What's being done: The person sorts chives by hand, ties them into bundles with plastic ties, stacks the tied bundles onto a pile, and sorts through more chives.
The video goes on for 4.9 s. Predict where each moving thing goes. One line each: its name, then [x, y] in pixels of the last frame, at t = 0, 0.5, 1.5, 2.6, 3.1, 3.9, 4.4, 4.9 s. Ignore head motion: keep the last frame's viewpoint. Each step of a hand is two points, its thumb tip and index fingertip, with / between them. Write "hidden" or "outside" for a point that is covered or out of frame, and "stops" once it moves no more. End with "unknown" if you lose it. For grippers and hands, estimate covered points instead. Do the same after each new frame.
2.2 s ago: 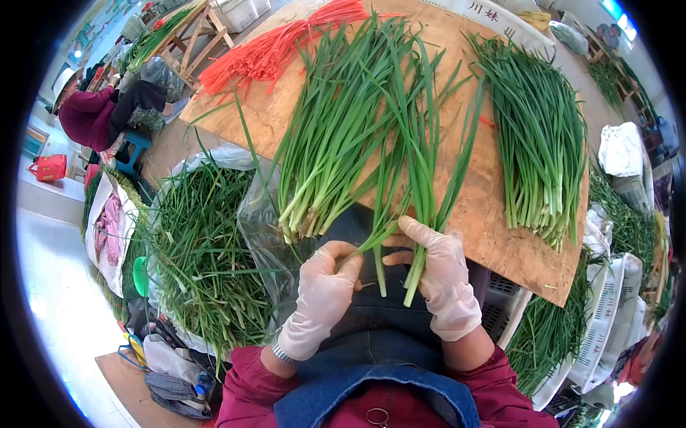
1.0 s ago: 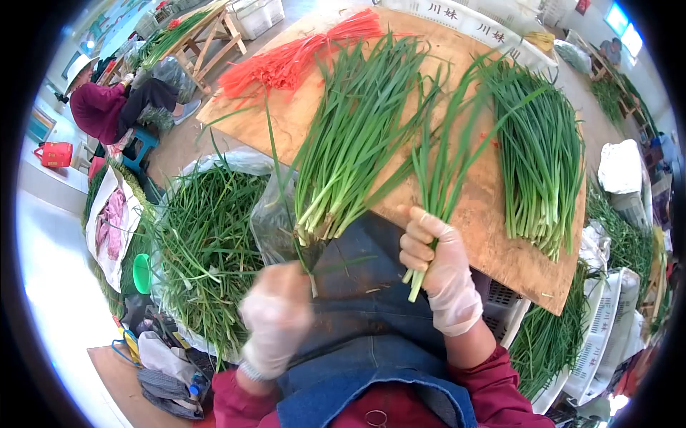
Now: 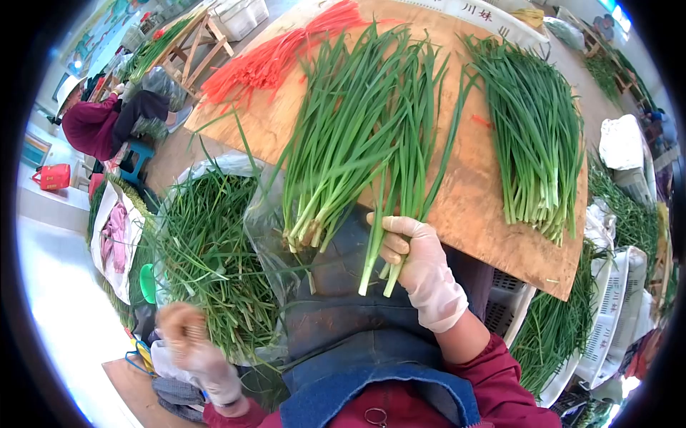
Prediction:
bunch of trimmed chives: [409, 177] [411, 178] [388, 183] [416, 170] [412, 172] [420, 167] [418, 157] [419, 147]
loose bunch of untrimmed chives: [341, 137] [341, 137] [341, 137] [341, 137] [341, 137] [328, 126] [333, 111] [333, 110]
left hand: [196, 314]/[196, 313] [370, 277]/[368, 265] [341, 271]/[348, 272] [379, 259]/[382, 258] [346, 243]/[345, 237] [338, 206]/[329, 204] [327, 193]/[317, 194] [315, 199]/[318, 193]
right hand: [386, 222]/[377, 216] [388, 227]/[379, 221] [356, 222]/[358, 225] [422, 217]/[411, 219] [411, 223]/[396, 214] [417, 206]/[402, 199] [410, 207]/[401, 204] [405, 195]/[400, 194]

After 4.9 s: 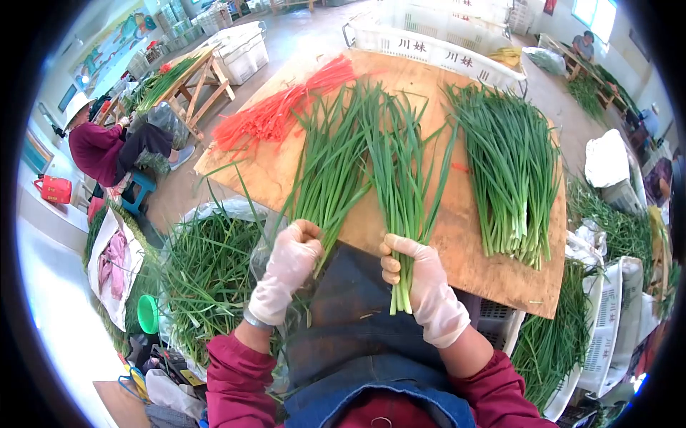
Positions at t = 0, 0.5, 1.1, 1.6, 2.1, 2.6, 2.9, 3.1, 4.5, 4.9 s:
bunch of trimmed chives: [403, 198] [389, 195] [379, 208] [389, 214] [412, 205] [404, 206] [385, 204] [380, 204] [419, 201] [404, 209]
loose bunch of untrimmed chives: [332, 166] [329, 170] [322, 186] [322, 186] [322, 186] [329, 189] [329, 195] [316, 210] stops
left hand: [318, 242]/[320, 237] [331, 241]/[336, 249] [189, 320]/[181, 322] [330, 299]/[334, 299] [329, 283]/[317, 268] [311, 248]/[316, 250] [338, 272]/[335, 267] [333, 291]/[334, 291] [185, 335]/[183, 336] [361, 291]/[367, 292]
right hand: [393, 237]/[388, 237] [367, 239]/[370, 243] [360, 258]/[356, 254] [362, 261]/[356, 259] [397, 254]/[389, 240] [377, 249]/[371, 238] [350, 239]/[353, 245] [353, 245]/[355, 247] [401, 236]/[397, 242] [386, 253]/[375, 252]

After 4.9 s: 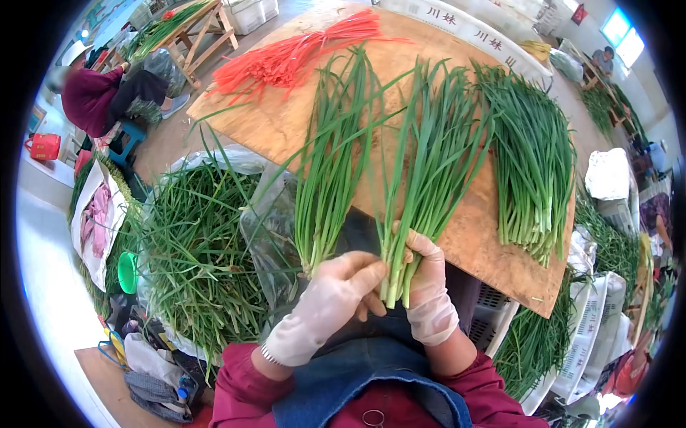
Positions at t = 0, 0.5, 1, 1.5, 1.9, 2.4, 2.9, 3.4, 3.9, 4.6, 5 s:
bunch of trimmed chives: [431, 180] [422, 177] [417, 183] [433, 181] [423, 181] [487, 163] [447, 165] [440, 164] stops
loose bunch of untrimmed chives: [332, 166] [332, 166] [332, 166] [332, 166] [332, 166] [332, 166] [331, 161] [330, 161] [320, 173] [318, 175] [313, 175]
left hand: [380, 270]/[383, 271] [376, 278]/[382, 267] [378, 284]/[371, 275] [353, 263]/[357, 266] [387, 260]/[388, 263] [191, 287]/[194, 290] [321, 248]/[321, 246] [320, 248]/[316, 242] [170, 297]/[162, 289] [326, 253]/[320, 253] [238, 274]/[236, 272]
right hand: [408, 228]/[395, 225] [395, 228]/[391, 224] [389, 233]/[388, 224] [402, 230]/[394, 228] [396, 232]/[392, 225] [474, 200]/[461, 196] [479, 192]/[483, 188] [337, 237]/[332, 235] [386, 216]/[375, 202] [355, 221]/[361, 221] [370, 213]/[366, 209]

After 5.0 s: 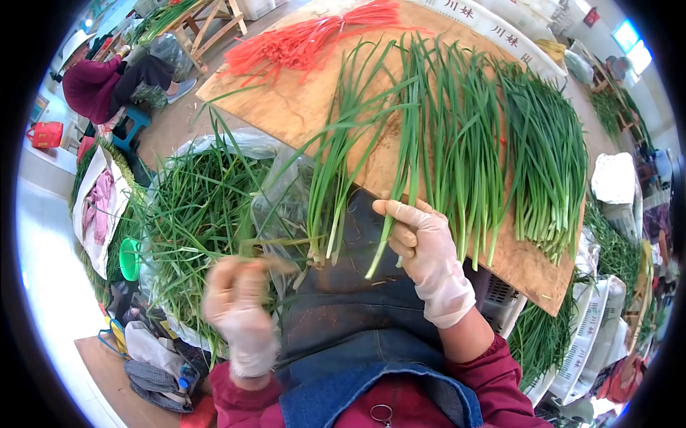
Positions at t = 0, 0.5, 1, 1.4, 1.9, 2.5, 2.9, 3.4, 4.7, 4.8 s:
small bunch of trimmed chives: [406, 166] [397, 176] [411, 179] [401, 182] [408, 176] [388, 175] [383, 174] [404, 175] [399, 174] [394, 175]
left hand: [254, 265]/[252, 263] [352, 273]/[353, 247] [245, 185]/[252, 178] [368, 236]/[367, 231] [334, 247]/[326, 237] [319, 245]/[323, 237] [372, 272]/[372, 268] [361, 237]/[362, 233] [308, 226]/[305, 220] [308, 231]/[310, 225]
right hand: [395, 203]/[391, 198] [391, 213]/[368, 209] [405, 223]/[379, 221] [391, 228]/[370, 227] [403, 208]/[381, 209] [369, 211]/[362, 208] [370, 204]/[359, 200] [394, 199]/[379, 193] [380, 211]/[371, 206] [372, 213]/[368, 209]

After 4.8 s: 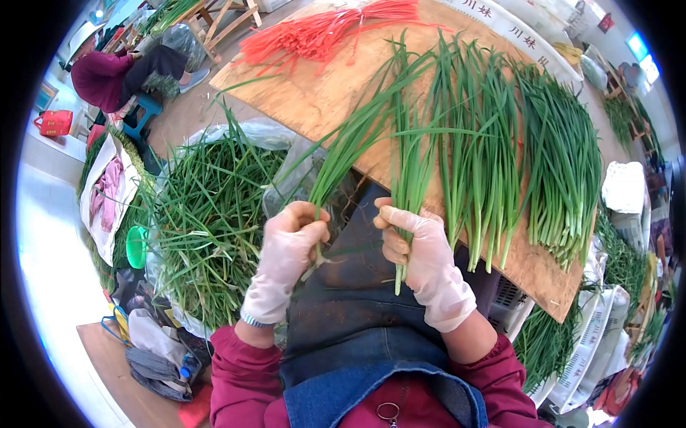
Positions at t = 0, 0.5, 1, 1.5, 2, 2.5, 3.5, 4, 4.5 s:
bunch of trimmed chives: [480, 158] [480, 158] [480, 158] [480, 158] [480, 158] [480, 158] [480, 158] [499, 166] [469, 152]
small bunch of trimmed chives: [413, 171] [415, 171] [393, 176] [405, 180] [419, 181] [432, 175] [556, 131] [535, 171] hidden
left hand: [323, 224]/[324, 218] [306, 251]/[292, 246] [368, 279]/[361, 270] [374, 255]/[376, 258] [332, 242]/[340, 246] [334, 193]/[278, 145] [239, 232]/[230, 215] [468, 246]/[459, 249] [463, 253]/[463, 254]
right hand: [390, 209]/[385, 205] [393, 208]/[384, 203] [370, 226]/[369, 218] [387, 216]/[383, 211] [403, 214]/[396, 206] [421, 204]/[409, 205] [572, 178]/[545, 159] [520, 206]/[526, 203] [478, 204]/[480, 203]

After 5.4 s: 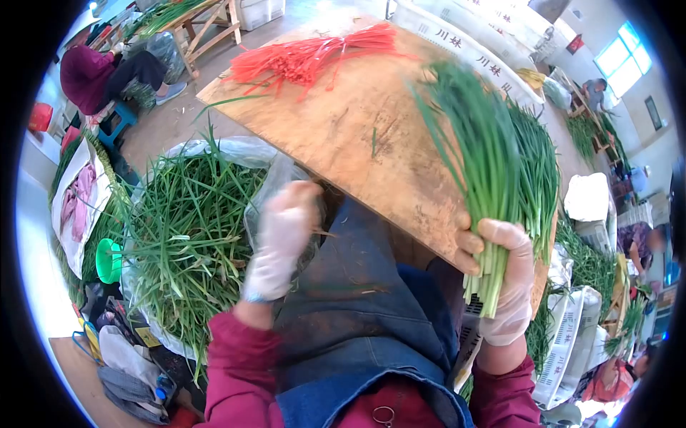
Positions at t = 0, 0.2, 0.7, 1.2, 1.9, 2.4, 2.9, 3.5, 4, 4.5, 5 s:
bunch of trimmed chives: [488, 187] [481, 164] [405, 219] [429, 228] [517, 106] [567, 133] [573, 190] [553, 194] [560, 197] stops
left hand: [308, 191]/[313, 191] [134, 220]/[134, 215] [380, 256]/[377, 249] [403, 296]/[397, 260] [488, 165]/[483, 119] [562, 154]/[557, 131] [596, 175]/[570, 169] [563, 168]/[546, 164] [545, 215]/[543, 204] [549, 239]/[553, 235] [552, 212]/[561, 214]
right hand: [489, 224]/[477, 203] [471, 227]/[455, 203] [359, 295]/[346, 281] [408, 251]/[391, 248] [504, 131]/[511, 100] [572, 115]/[559, 103] [587, 162]/[579, 160] [560, 170]/[558, 180] [549, 165]/[557, 154] [547, 170]/[550, 162] [551, 169]/[548, 163]

